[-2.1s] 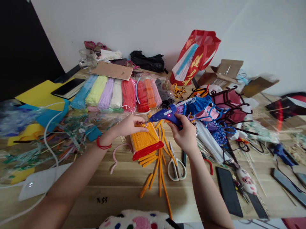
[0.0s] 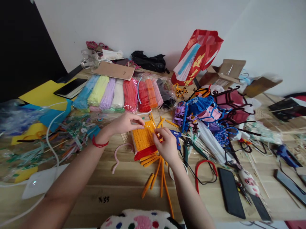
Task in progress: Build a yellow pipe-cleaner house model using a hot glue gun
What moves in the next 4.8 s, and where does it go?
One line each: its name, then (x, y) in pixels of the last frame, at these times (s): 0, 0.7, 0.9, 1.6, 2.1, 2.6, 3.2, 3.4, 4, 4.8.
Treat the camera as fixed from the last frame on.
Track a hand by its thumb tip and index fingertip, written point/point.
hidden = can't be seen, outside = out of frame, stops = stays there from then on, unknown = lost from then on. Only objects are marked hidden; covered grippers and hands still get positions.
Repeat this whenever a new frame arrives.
left hand: (144, 128)/(145, 126) (144, 128)/(145, 126) (144, 128)/(145, 127) (144, 128)/(145, 127) (144, 128)/(145, 127) (144, 128)/(145, 126) (145, 126)/(145, 125) (145, 124)/(145, 125) (143, 119)/(142, 121) (142, 113)/(141, 115)

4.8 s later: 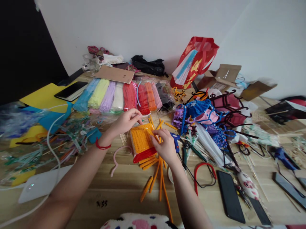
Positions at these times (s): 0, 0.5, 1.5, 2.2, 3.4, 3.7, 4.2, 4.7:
left hand: (142, 116)/(140, 117) (128, 117)/(130, 114) (143, 129)/(146, 129) (143, 129)/(146, 129) (124, 126)/(124, 128) (133, 143)/(133, 147) (151, 145)/(150, 145) (149, 139)/(147, 145)
right hand: (152, 136)/(151, 135) (153, 136)/(151, 135) (152, 136)/(150, 135) (152, 136)/(150, 135) (169, 141)/(167, 140) (169, 150)/(166, 150) (165, 147)/(163, 144) (166, 145)/(164, 141)

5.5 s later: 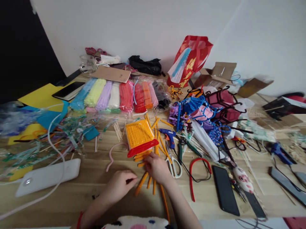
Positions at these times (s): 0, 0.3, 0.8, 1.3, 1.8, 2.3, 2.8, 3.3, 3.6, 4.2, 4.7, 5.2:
short yellow pipe-cleaner roll: (141, 183) (142, 168) (123, 161) (123, 150) (123, 140) (136, 127) (136, 126) (136, 126) (136, 126) stops
short yellow pipe-cleaner roll: (150, 180) (149, 178) (165, 133) (156, 146) (151, 156) (149, 126) (150, 125) (153, 125) (151, 126) (148, 127) stops
left hand: (137, 178)/(139, 182) (141, 183)/(143, 182) (124, 161)/(126, 159) unknown
right hand: (149, 164)/(144, 164) (148, 171)/(145, 169) (163, 136)/(161, 135) (156, 145)/(152, 141) (150, 156)/(148, 153) (152, 131)/(152, 129) (153, 130)/(151, 127) (155, 128)/(153, 126) (154, 129)/(152, 127) (153, 130)/(150, 130) stops

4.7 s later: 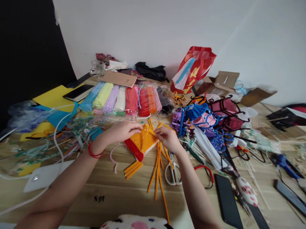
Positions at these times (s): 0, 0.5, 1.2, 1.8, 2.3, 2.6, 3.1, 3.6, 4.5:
left hand: (140, 131)/(144, 131) (140, 131)/(144, 131) (140, 130)/(144, 132) (140, 130)/(143, 132) (141, 130)/(144, 132) (140, 130)/(143, 131) (141, 131)/(143, 131) (145, 133)/(150, 128) (144, 132)/(149, 128)

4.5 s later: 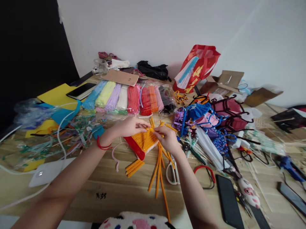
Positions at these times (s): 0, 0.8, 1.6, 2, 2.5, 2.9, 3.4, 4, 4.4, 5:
blue hot glue gun: hidden hidden hidden hidden hidden hidden (174, 137) (172, 137) (174, 131) (168, 132)
short yellow pipe-cleaner roll: hidden hidden hidden hidden hidden hidden (147, 150) (125, 132) (131, 133) (132, 134)
left hand: (145, 131)/(151, 127) (146, 131)/(151, 127) (146, 125)/(150, 124) (131, 119)/(132, 120) (127, 130)/(129, 131) (141, 133)/(144, 130) (150, 153)/(152, 157) (127, 134)/(131, 137) (131, 136)/(134, 137) (131, 138)/(134, 140)
right hand: (155, 133)/(152, 132) (155, 133)/(152, 134) (153, 133)/(151, 132) (155, 132)/(153, 133) (154, 133)/(153, 133) (156, 133)/(154, 133) (156, 157)/(156, 153) (169, 142)/(177, 142) (169, 138)/(176, 139) (166, 140)/(170, 141)

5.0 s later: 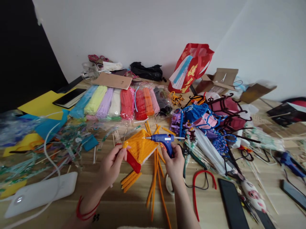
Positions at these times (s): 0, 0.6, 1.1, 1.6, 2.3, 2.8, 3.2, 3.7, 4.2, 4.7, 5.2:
blue hot glue gun: (164, 140) (165, 140) (165, 140) (177, 139) (175, 145) stops
short yellow pipe-cleaner roll: (125, 145) (125, 146) (125, 146) (120, 153) (148, 162) (152, 140) (149, 139) stops
left hand: (124, 151)/(128, 151) (124, 150)/(127, 154) (124, 151)/(127, 152) (122, 152)/(127, 152) (150, 164)/(149, 165) (126, 143)/(129, 141) (122, 141)/(124, 139) (123, 142)/(125, 141) (123, 143)/(125, 141) (123, 143)/(125, 141) (125, 144)/(127, 141)
right hand: (163, 148)/(168, 148) (164, 149)/(168, 148) (164, 149)/(168, 148) (173, 145)/(179, 146) (150, 166)/(150, 162) (157, 145)/(154, 143) (155, 145)/(152, 143) (155, 146)/(152, 143) (154, 145)/(150, 142) stops

